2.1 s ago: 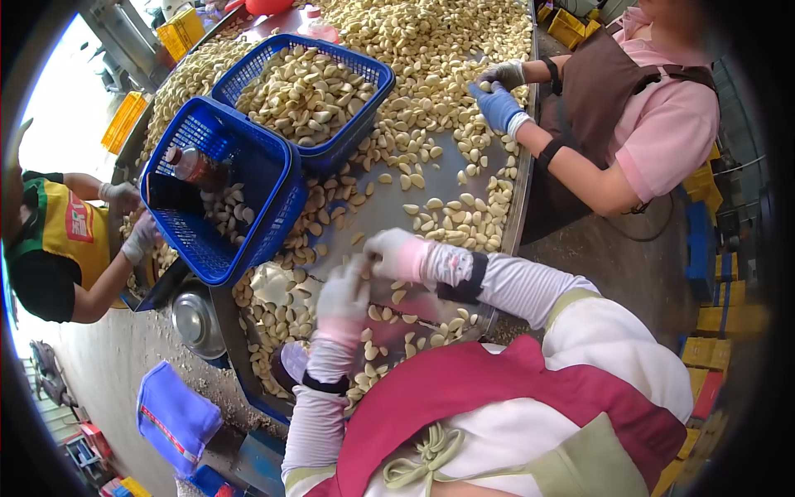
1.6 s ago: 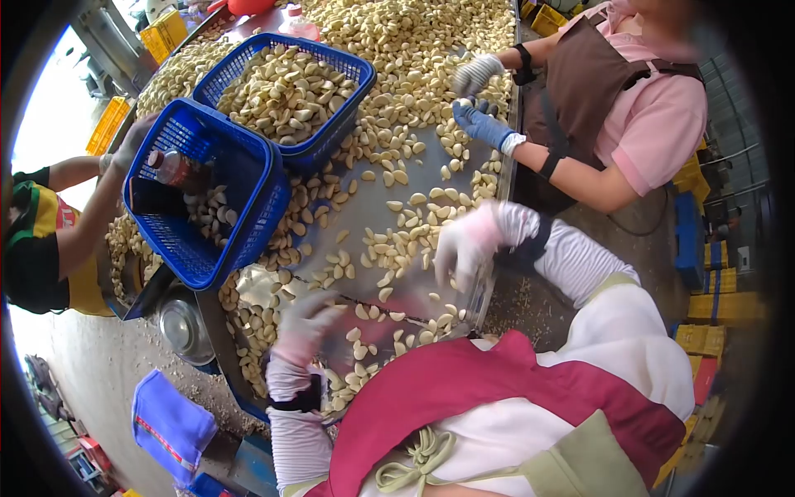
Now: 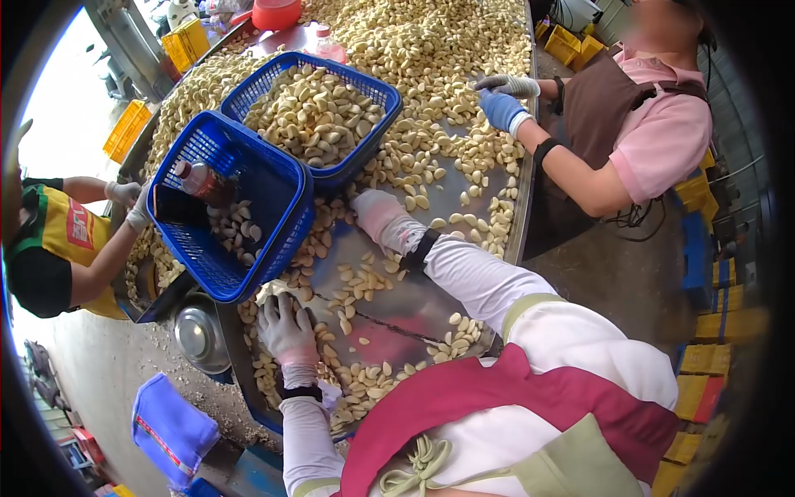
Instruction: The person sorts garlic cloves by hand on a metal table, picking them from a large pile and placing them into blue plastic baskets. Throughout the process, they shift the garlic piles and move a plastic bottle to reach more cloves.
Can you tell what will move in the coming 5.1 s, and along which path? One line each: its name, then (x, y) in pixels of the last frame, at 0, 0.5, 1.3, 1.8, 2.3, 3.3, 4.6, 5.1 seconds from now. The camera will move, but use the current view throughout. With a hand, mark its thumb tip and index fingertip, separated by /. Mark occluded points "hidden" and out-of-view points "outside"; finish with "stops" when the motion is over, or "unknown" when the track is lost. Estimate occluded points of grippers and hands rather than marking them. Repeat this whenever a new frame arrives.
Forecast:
batch of loose garlic cloves: (363, 283) (363, 283) (394, 237) (382, 262) (392, 252) (387, 246) (383, 261) (382, 261)
garlic clove: hidden hidden hidden hidden (423, 244) (369, 131) hidden hidden
right hand: (359, 220)/(361, 213) (352, 66)/(367, 41) (439, 236)/(435, 197) (391, 237)/(386, 232) (431, 261)/(429, 253) (380, 140)/(371, 134) (401, 227)/(393, 218) (377, 207)/(369, 188)

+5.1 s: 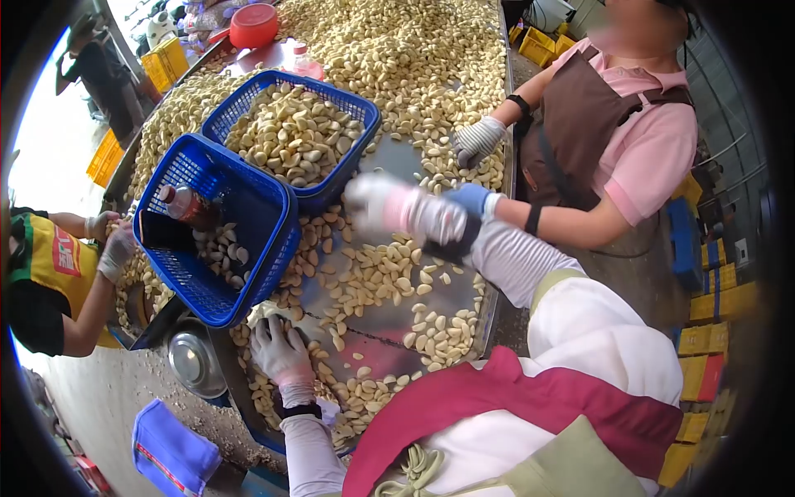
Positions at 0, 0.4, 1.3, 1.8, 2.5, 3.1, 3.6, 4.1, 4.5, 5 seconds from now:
batch of loose garlic cloves: (370, 276) (338, 312) (334, 322) (309, 350) stops
garlic clove: hidden hidden hidden hidden hidden hidden hidden (372, 339) (361, 344) (345, 331)
left hand: (289, 330)/(272, 317) (288, 330)/(273, 318) (287, 330)/(271, 317) (288, 329)/(272, 318) (288, 331)/(270, 316) (285, 329)/(272, 318) (284, 332)/(271, 323) (368, 358)/(366, 340) (356, 352)/(362, 344) (331, 330)/(340, 327)
right hand: (362, 223)/(352, 205) (364, 264)/(350, 253) (355, 282)/(347, 282) (362, 384)/(360, 380) (310, 291)/(299, 289) (383, 371)/(379, 370) (372, 404)/(368, 399) (375, 349)/(372, 337) (366, 345)/(370, 357) (347, 327)/(357, 342)

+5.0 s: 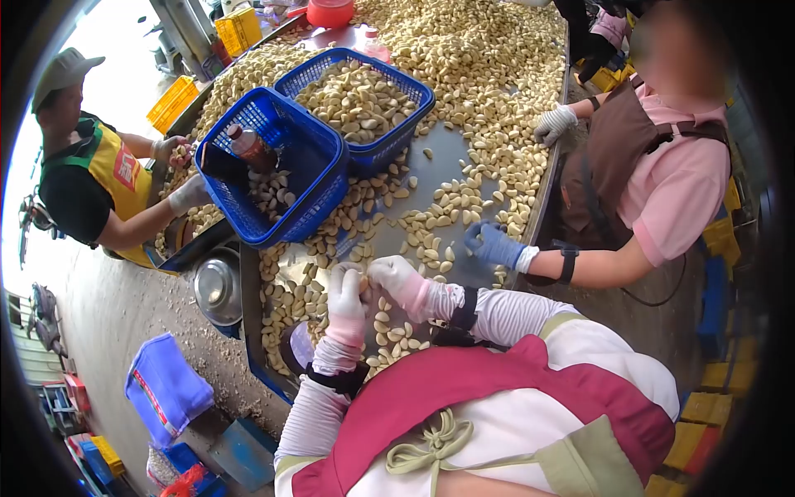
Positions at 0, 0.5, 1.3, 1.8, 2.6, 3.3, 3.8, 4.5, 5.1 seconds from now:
batch of loose garlic cloves: (317, 288) (317, 288) (317, 288) (373, 259) (371, 284) (376, 260) (376, 260) (376, 284) (367, 299)
garlic clove: hidden hidden hidden hidden hidden (454, 198) (415, 128) hidden hidden
left hand: (352, 270)/(361, 272) (367, 323)/(364, 316) (375, 305)/(380, 300) (319, 277)/(305, 249) (319, 275)/(308, 254) (319, 274)/(308, 255) (317, 274)/(309, 257) (319, 275)/(301, 248) (316, 273)/(301, 250)
right hand: (367, 273)/(373, 289) (409, 310)/(406, 305) (388, 197)/(387, 186) (480, 253)/(452, 211) (418, 352)/(403, 330) (462, 212)/(457, 205) (434, 133)/(426, 122) (382, 239)/(372, 218) (390, 265)/(380, 260)

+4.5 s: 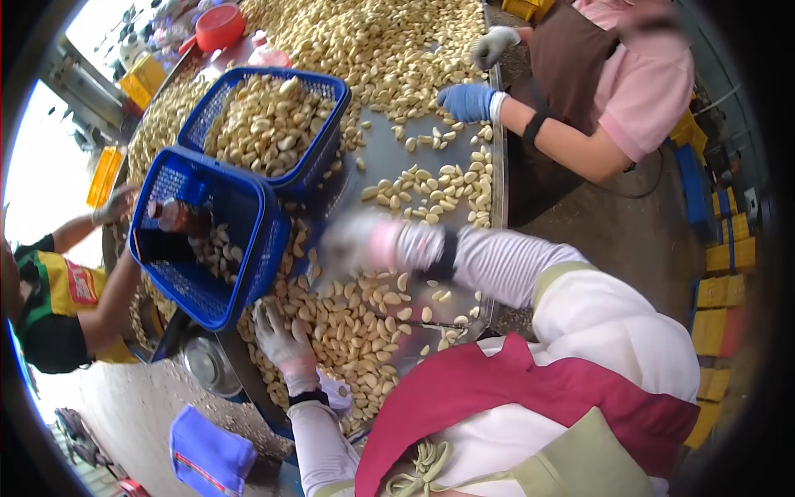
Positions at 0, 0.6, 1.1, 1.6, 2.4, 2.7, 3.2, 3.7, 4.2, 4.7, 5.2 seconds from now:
batch of loose garlic cloves: (354, 317) (353, 325) (359, 325) (358, 331) (352, 355) (349, 334) (357, 344) (381, 315) stops
right hand: (343, 266)/(325, 245) (362, 282)/(351, 280) (375, 277)/(360, 271) (352, 290)/(346, 282) (325, 339)/(323, 334) (352, 322)/(344, 317) (343, 341)/(335, 333) (464, 243)/(461, 240) (513, 251)/(509, 241) (501, 262)/(506, 257) (500, 269)/(501, 273)

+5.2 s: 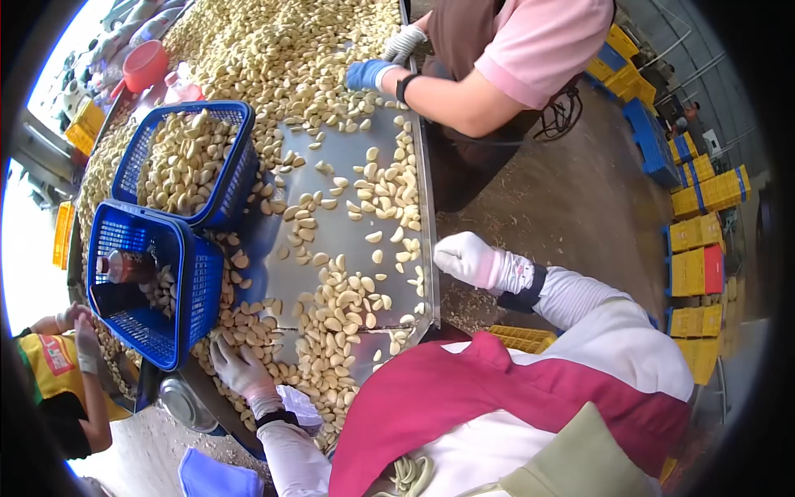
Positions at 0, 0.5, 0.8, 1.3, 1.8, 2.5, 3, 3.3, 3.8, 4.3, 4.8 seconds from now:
batch of loose garlic cloves: (329, 323) (329, 323) (329, 323) (329, 323) (329, 323) (323, 332) (323, 416) (336, 410) (267, 329) (304, 369) (304, 369)
left hand: (239, 345)/(216, 335) (240, 347)/(216, 337) (240, 346)/(216, 337) (240, 347)/(216, 336) (241, 349)/(216, 336) (267, 358)/(240, 345) (264, 409)/(277, 398) (247, 400)/(242, 396) (212, 327)/(195, 330) (236, 357)/(213, 351) (231, 355)/(212, 351)
right hand: (433, 262)/(437, 265) (370, 239)/(363, 227) (371, 233)/(358, 216) (309, 269)/(304, 259) (291, 268)/(279, 267) (344, 264)/(285, 247) (303, 407)/(267, 423) (274, 190)/(265, 155) (261, 324)/(242, 285) (366, 280)/(315, 248) (364, 284)/(297, 243)

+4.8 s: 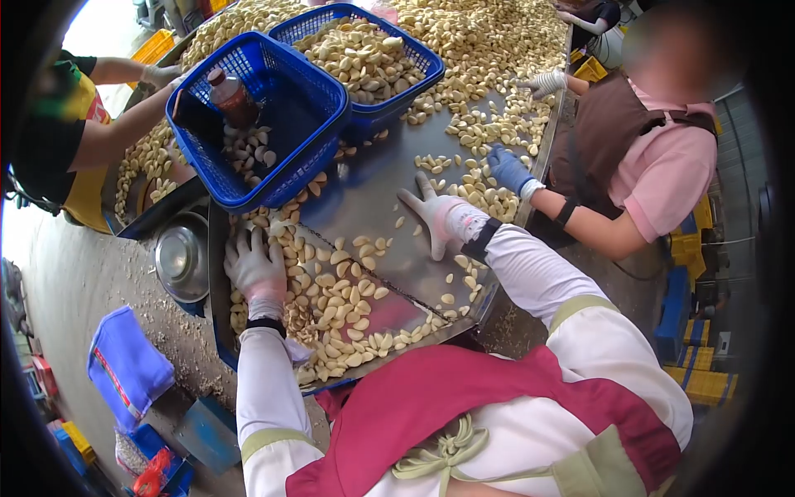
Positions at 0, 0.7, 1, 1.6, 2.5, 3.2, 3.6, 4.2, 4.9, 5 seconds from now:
batch of loose garlic cloves: (335, 296) (335, 296) (335, 296) (343, 312) stops
left hand: (273, 243)/(256, 227) (271, 242)/(255, 227) (271, 242)/(255, 228) (347, 262)/(346, 247) (414, 268)/(412, 241) (321, 240)/(308, 215) (317, 239)/(303, 213) stops
right hand: (444, 258)/(406, 191) (428, 258)/(382, 186) (406, 254)/(354, 191) (434, 255)/(395, 186) (468, 276)/(467, 254) (476, 313)/(481, 307) (505, 280)/(486, 277) (479, 210)/(483, 201) (505, 276)/(509, 271) (506, 274)/(511, 273)

